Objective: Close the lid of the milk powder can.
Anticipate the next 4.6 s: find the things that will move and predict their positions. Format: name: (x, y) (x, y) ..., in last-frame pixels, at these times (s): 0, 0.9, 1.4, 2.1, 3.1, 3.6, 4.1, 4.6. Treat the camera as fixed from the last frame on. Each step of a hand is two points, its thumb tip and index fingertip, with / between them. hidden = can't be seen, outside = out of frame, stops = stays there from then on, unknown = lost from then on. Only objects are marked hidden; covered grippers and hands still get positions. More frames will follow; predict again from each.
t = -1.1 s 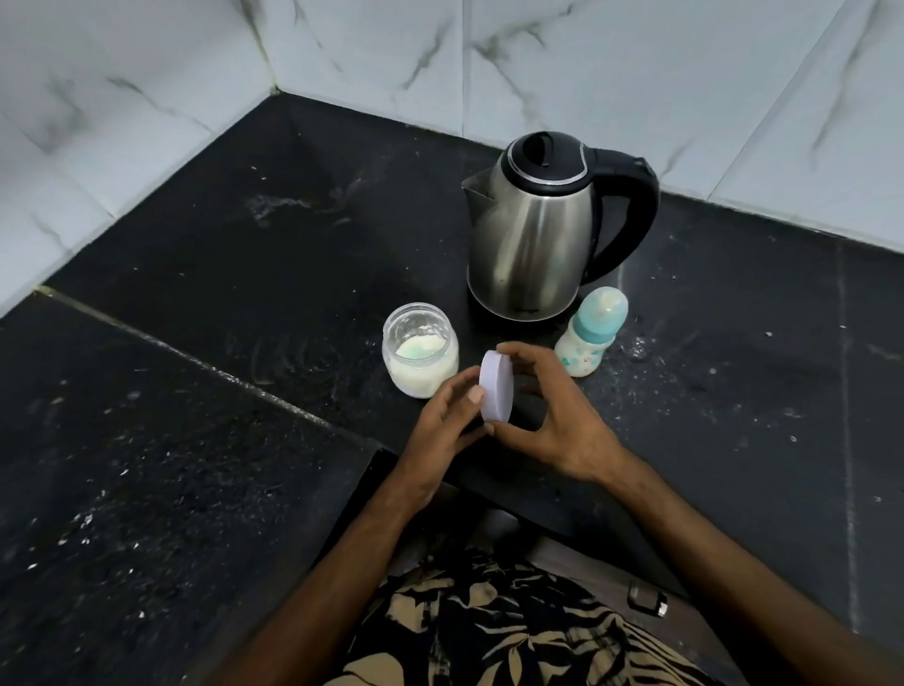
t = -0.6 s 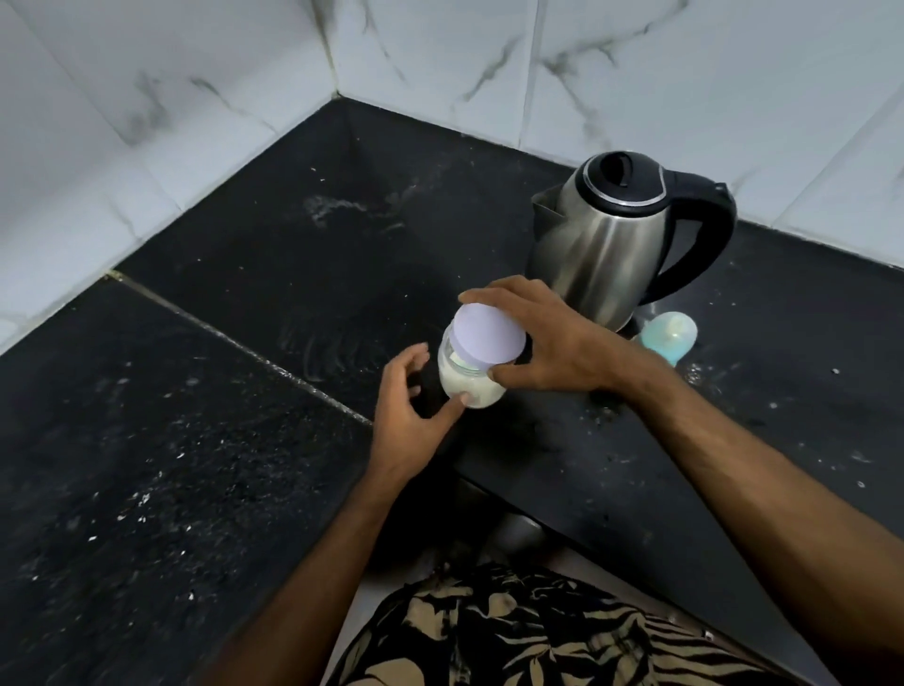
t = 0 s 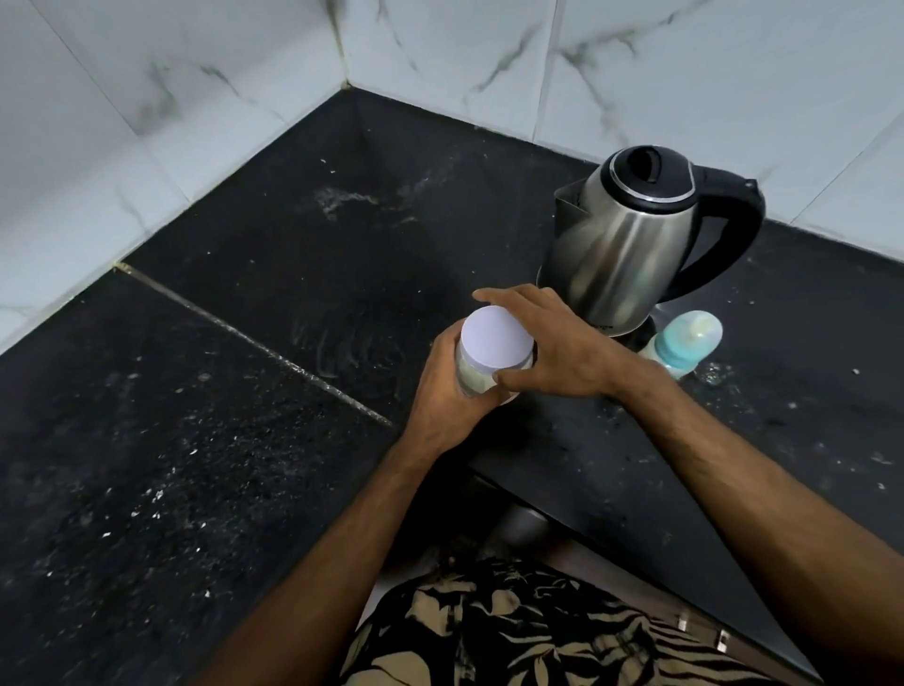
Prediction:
left hand: (511, 391)/(473, 323) (512, 386)/(470, 320) (515, 386)/(473, 319) (511, 387)/(473, 321) (515, 387)/(474, 320) (518, 391)/(472, 320) (527, 392)/(487, 334) (528, 391)/(492, 318)
right hand: (496, 381)/(476, 292) (494, 362)/(509, 286) (488, 355)/(499, 282) (493, 331)/(508, 288) (490, 340)/(502, 282) (487, 374)/(458, 306) (465, 374)/(459, 318) (462, 370)/(464, 319)

